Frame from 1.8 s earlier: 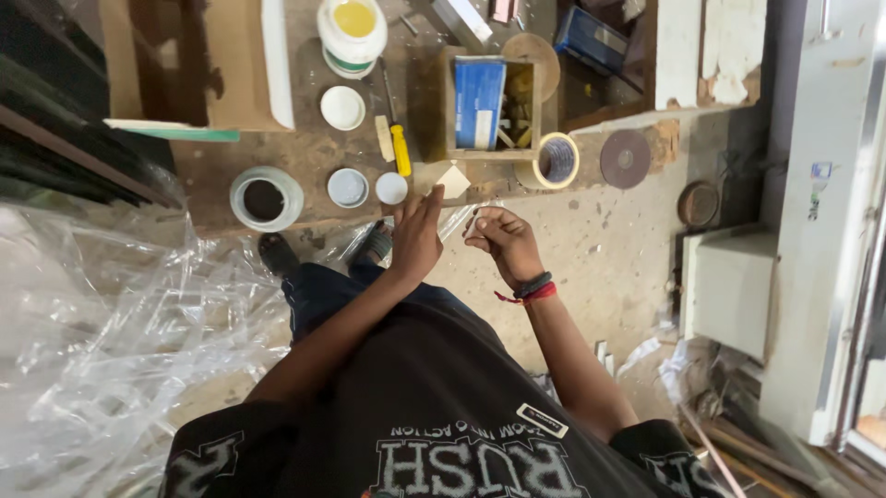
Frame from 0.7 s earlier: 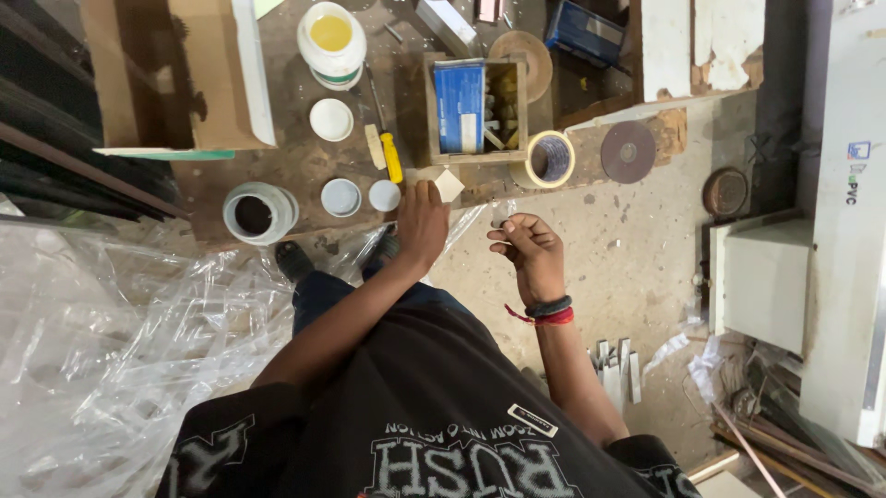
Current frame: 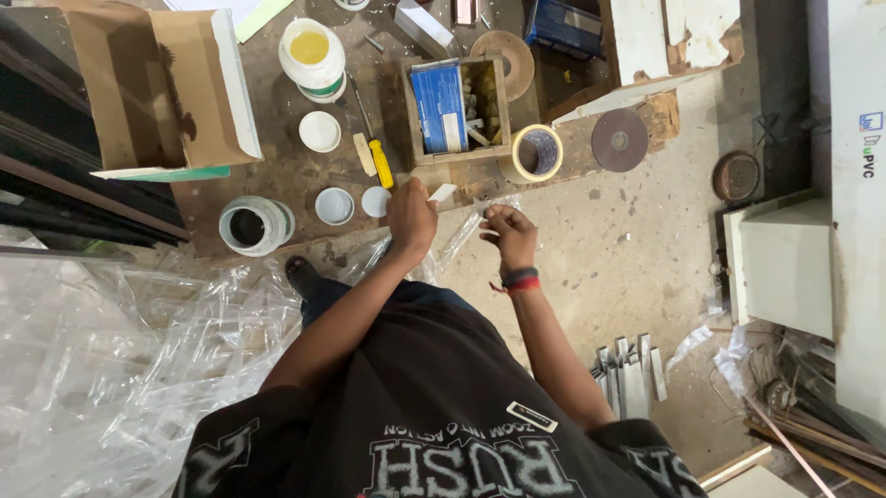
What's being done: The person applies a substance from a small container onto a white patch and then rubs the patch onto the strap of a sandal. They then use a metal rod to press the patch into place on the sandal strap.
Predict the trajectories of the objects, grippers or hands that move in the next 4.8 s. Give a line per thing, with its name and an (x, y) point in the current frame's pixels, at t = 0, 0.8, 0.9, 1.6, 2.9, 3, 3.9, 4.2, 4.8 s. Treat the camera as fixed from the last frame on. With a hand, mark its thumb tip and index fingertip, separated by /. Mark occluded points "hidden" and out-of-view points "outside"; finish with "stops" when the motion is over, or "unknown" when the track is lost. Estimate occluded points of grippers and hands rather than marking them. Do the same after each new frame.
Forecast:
flat off-white angular patch: (442, 194) (428, 249) (428, 237) (327, 37) (377, 246) (384, 251) (369, 262) (376, 265) (347, 285)
small narrow scraper strip: (483, 212) hidden hidden hidden hidden hidden (477, 203) (373, 103) (307, 45)
left hand: (434, 199)/(422, 190) (403, 249)/(406, 244) (401, 244)/(406, 242) (345, 270)/(355, 268) (356, 257)/(367, 263) (375, 263)/(377, 263) (354, 275)/(351, 270) (341, 278)/(340, 274) (267, 287)/(266, 281)
right hand: (485, 205)/(482, 205) (433, 254)/(420, 239) (428, 250)/(420, 239) (286, 17)/(280, 5) (387, 253)/(393, 256) (402, 253)/(403, 256) (475, 205)/(475, 188) (398, 102)/(394, 94) (317, 41)/(315, 35)

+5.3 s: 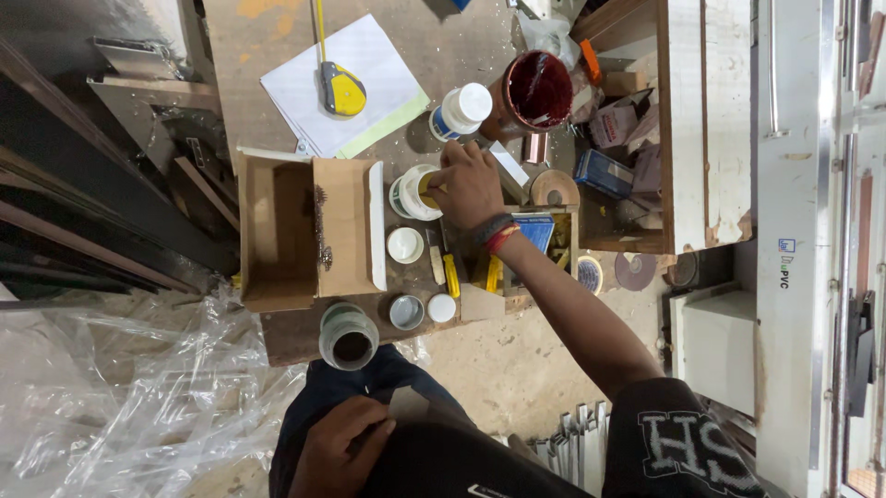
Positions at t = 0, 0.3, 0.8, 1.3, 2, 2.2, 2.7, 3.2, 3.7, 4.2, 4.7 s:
flat off-white angular patch: (407, 405) (403, 402) (404, 401) (395, 406) (390, 407) (389, 404) (393, 407) (398, 417) (444, 416) hidden hidden
small narrow scraper strip: (431, 191) (434, 190) (444, 183) (431, 190) (443, 183) (448, 183) (443, 195) (456, 215) (509, 334) (495, 316) (493, 316)
left hand: (389, 426)/(386, 415) (383, 422)/(380, 413) (384, 420)/(382, 410) (377, 427)/(374, 419) (372, 424)/(369, 416) (371, 424)/(368, 417) (373, 429)/(370, 421) (379, 438)/(378, 430) (427, 430)/(422, 427) (457, 373)/(453, 368) (461, 365)/(456, 352)
right hand: (430, 193)/(433, 191) (439, 187)/(439, 181) (459, 172)/(463, 170) (429, 190)/(433, 186) (460, 175)/(461, 172) (468, 178)/(463, 176) (464, 183)/(453, 189) (472, 204)/(468, 209) (528, 337)/(523, 340) (497, 326)/(504, 327) (503, 331)/(503, 330)

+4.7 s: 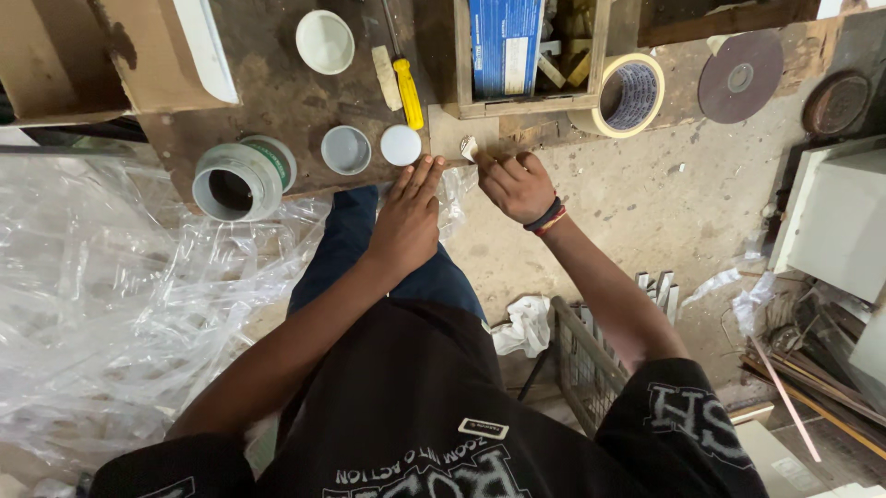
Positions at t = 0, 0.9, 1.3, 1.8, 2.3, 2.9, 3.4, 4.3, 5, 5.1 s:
flat off-white angular patch: hidden hidden hidden (451, 208) (429, 253) (328, 271) (288, 272) (273, 277) stops
small narrow scraper strip: (472, 151) (479, 159) (478, 165) (491, 168) (494, 154) (269, 200) hidden hidden (265, 164) (281, 165)
left hand: (431, 215)/(428, 199) (435, 218)/(429, 204) (436, 216)/(430, 203) (436, 218)/(432, 204) (415, 260)/(409, 249) (315, 284)/(313, 283) (278, 285)/(274, 281) (262, 291)/(260, 290) stops
right hand: (486, 172)/(485, 169) (490, 162)/(484, 167) (490, 162)/(488, 168) (510, 170)/(505, 173) (507, 160)/(508, 149) (300, 198)/(287, 184) (231, 178)/(215, 177) (259, 164)/(270, 177) (274, 154)/(278, 146) (292, 157)/(295, 151)

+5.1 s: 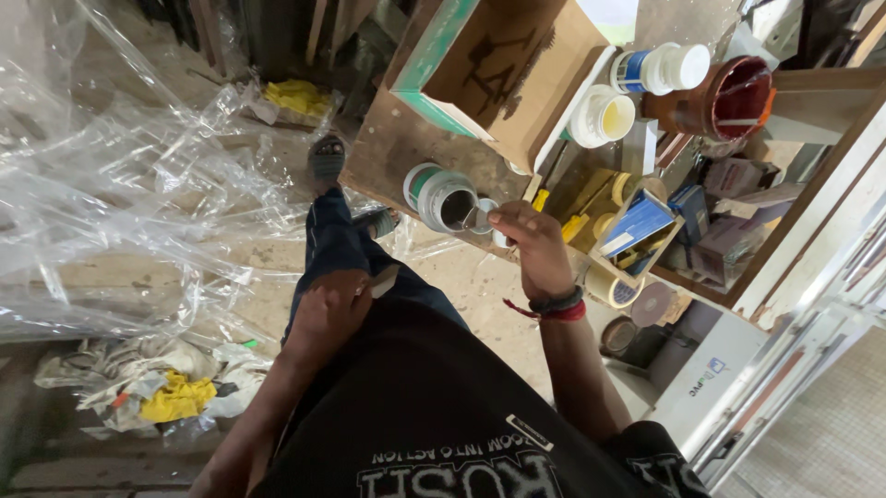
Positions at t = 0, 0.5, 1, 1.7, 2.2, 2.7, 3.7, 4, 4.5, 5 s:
flat off-white angular patch: (383, 281) (378, 282) (378, 291) hidden hidden hidden hidden (481, 288) (496, 293) (492, 295)
small narrow scraper strip: (478, 219) (452, 230) (487, 261) (528, 268) (523, 265) (522, 266) (515, 274) (531, 275) (538, 271) (536, 269)
left hand: (368, 287)/(364, 284) (361, 288)/(358, 279) (363, 296)/(357, 298) (475, 291)/(475, 284) (468, 283)/(469, 273) (467, 281)/(468, 270) (466, 280)/(466, 270) (469, 284)/(469, 276) (484, 294)/(482, 287) (481, 295)/(480, 289)
right hand: (496, 222)/(493, 218) (471, 230)/(467, 231) (503, 265)/(498, 266) (529, 276)/(535, 276) (521, 279)/(529, 272) (521, 288)/(525, 275) (525, 275)/(516, 280) (538, 279)/(534, 277) (545, 273)/(544, 268) (545, 272)/(548, 266)

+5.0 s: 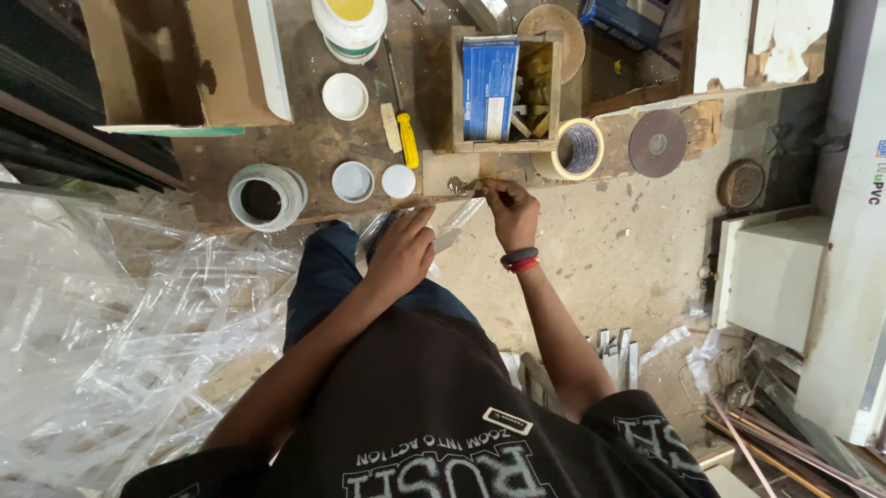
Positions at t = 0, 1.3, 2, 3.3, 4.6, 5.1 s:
left hand: (432, 245)/(429, 240) (433, 238)/(431, 228) (426, 235)/(425, 225) (421, 237)/(420, 227) (420, 237)/(417, 238) (411, 237)/(409, 237)
right hand: (485, 182)/(487, 174) (488, 176)/(489, 177) (482, 187)/(477, 189) (486, 216)/(489, 210) (497, 213)/(495, 216) (495, 216)/(498, 211)

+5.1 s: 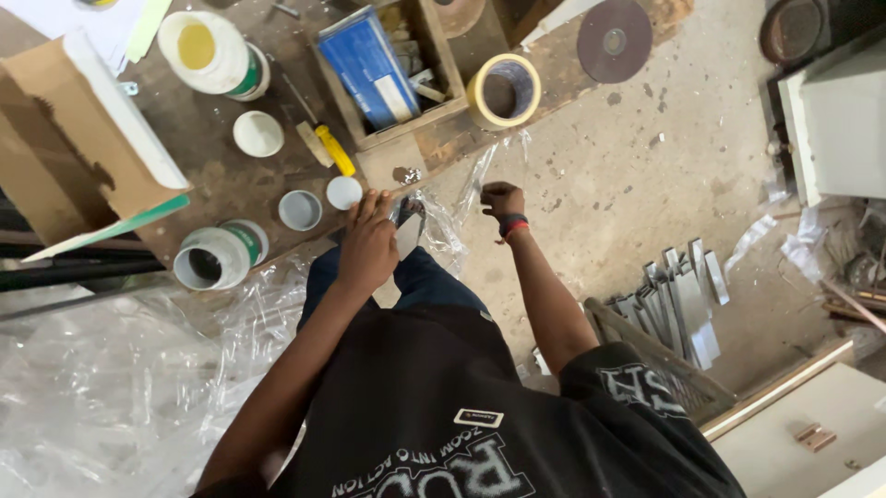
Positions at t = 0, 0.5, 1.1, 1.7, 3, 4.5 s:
flat off-white angular patch: (408, 234) (418, 208) (447, 189) (431, 176) (473, 133) hidden
left hand: (390, 235)/(389, 236) (405, 217)/(401, 214) (399, 224)/(394, 191) (407, 223)/(398, 186) (302, 140)/(232, 124) (387, 257)/(359, 244)
right hand: (471, 183)/(473, 177) (434, 228)/(423, 219) (463, 191)/(459, 188) (454, 186)/(439, 179) (477, 142)/(481, 136) (368, 206)/(326, 165)

